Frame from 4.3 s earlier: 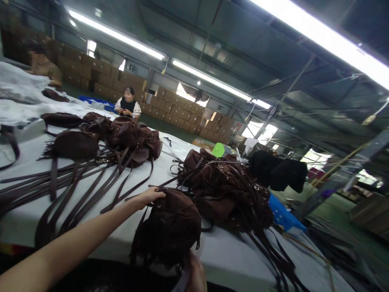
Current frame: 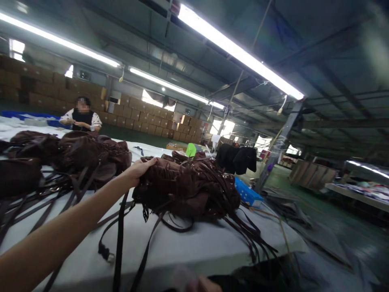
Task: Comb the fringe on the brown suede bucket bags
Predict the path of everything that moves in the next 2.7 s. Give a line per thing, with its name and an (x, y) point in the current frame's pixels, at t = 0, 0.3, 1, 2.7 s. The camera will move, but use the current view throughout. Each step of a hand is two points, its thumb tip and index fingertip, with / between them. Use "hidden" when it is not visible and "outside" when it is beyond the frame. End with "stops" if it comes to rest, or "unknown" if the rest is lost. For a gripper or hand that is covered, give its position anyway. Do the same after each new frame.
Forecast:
brown suede fringed bucket bag: (161, 188) (159, 200) (154, 239) hidden
pale lilac plastic comb: (184, 281) (189, 237) (186, 235) (194, 245)
right hand: (194, 260)/(194, 270) (191, 234)/(188, 244) (190, 236)/(188, 241) (198, 246)/(193, 250)

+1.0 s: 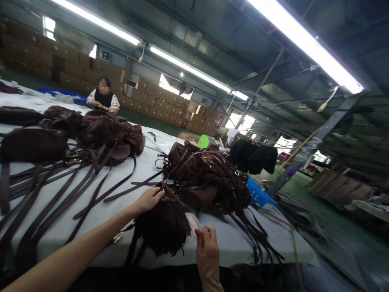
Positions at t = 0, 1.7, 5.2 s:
brown suede fringed bucket bag: (163, 223) hidden (35, 117)
pale lilac plastic comb: (194, 225) (201, 237) hidden
right hand: (198, 227)/(195, 230) (205, 239)/(200, 241) unknown

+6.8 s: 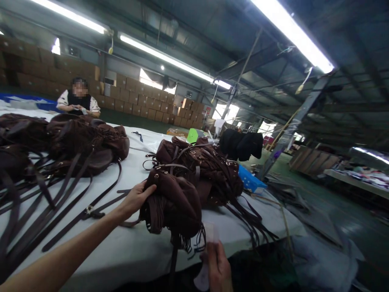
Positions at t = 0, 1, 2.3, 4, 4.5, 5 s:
brown suede fringed bucket bag: (172, 204) (169, 202) (144, 226) (158, 219) (149, 223) (153, 224)
pale lilac plastic comb: (210, 243) (238, 255) (167, 250) (194, 223) (161, 202) (172, 199)
left hand: (156, 187)/(157, 187) (160, 174)/(164, 173) (161, 187)/(154, 192) (154, 183)/(155, 189) (152, 181)/(153, 174) (150, 196)/(150, 203)
right hand: (210, 243)/(204, 241) (240, 255)/(233, 256) (178, 253)/(168, 238) (197, 223)/(195, 217) (158, 196)/(153, 198) (153, 254)/(151, 242)

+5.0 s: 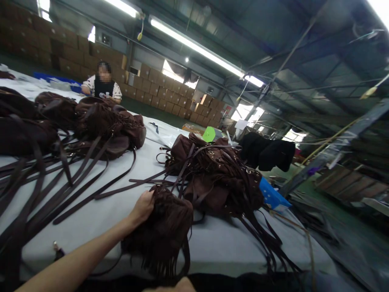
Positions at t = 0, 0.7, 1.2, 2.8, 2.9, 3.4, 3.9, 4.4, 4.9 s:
brown suede fringed bucket bag: (163, 227) (173, 235) (158, 233) (151, 247) (147, 244) (152, 242) (148, 235) (144, 237) (143, 240)
pale lilac plastic comb: (187, 206) (200, 203) (177, 265) (180, 242) (174, 245) (166, 255) (182, 244) (181, 228) (161, 237)
left hand: (163, 195)/(162, 203) (149, 188)/(151, 205) (156, 185)/(157, 193) (150, 227)/(170, 210) (169, 234)/(177, 226) (173, 212)/(171, 216) (168, 196)/(165, 205) (138, 188)/(142, 204) (158, 204)/(164, 199)
right hand: (163, 276)/(160, 254) (204, 203)/(202, 199) (188, 268)/(177, 263) (181, 238)/(178, 236) (174, 235)/(171, 233) (168, 255)/(161, 258) (185, 242)/(183, 244) (180, 226)/(180, 227) (166, 238)/(164, 233)

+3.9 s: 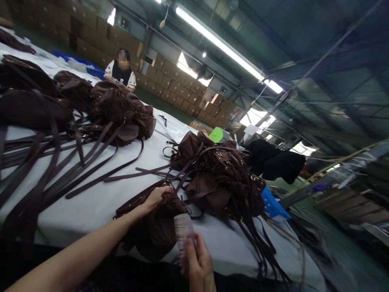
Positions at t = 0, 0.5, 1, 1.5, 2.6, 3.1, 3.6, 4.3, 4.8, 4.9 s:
brown suede fringed bucket bag: (152, 222) (150, 224) (147, 226) (150, 229) (146, 218) (143, 225) (144, 224) (140, 222) (145, 215) (148, 218)
pale lilac plastic comb: (185, 237) (184, 222) (163, 226) (160, 256) (184, 214) (157, 237) (154, 264) (190, 240) (188, 259) (186, 254)
left hand: (175, 190)/(170, 198) (149, 177)/(150, 192) (164, 195)/(170, 191) (160, 198)/(168, 195) (171, 182)/(173, 195) (161, 177)/(162, 190) (164, 179)/(164, 190) (181, 238)/(185, 233) (184, 188)/(183, 195) (197, 186)/(193, 194)
right hand: (188, 236)/(184, 237) (184, 220)/(183, 221) (168, 228)/(166, 223) (163, 252)/(158, 251) (192, 218)/(190, 211) (165, 239)/(163, 232) (161, 263)/(160, 246) (193, 237)/(185, 224) (192, 258)/(189, 245) (190, 249)/(188, 239)

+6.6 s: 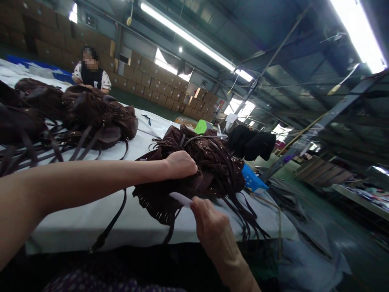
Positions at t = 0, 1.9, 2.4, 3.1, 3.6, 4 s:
brown suede fringed bucket bag: (167, 185) (140, 186) (141, 186) (141, 185) (139, 187) (133, 179)
pale lilac plastic comb: (184, 200) (186, 242) (151, 208) (141, 207) (130, 228) (151, 203)
left hand: (190, 167)/(187, 170) (171, 210)/(169, 208) (149, 177)/(152, 168) (144, 181)/(146, 173) (144, 183)/(146, 174) (139, 201)/(150, 183)
right hand: (195, 207)/(191, 206) (190, 237)/(186, 237) (160, 212)/(156, 211) (151, 209)/(145, 207) (137, 225)/(136, 223) (151, 198)/(150, 207)

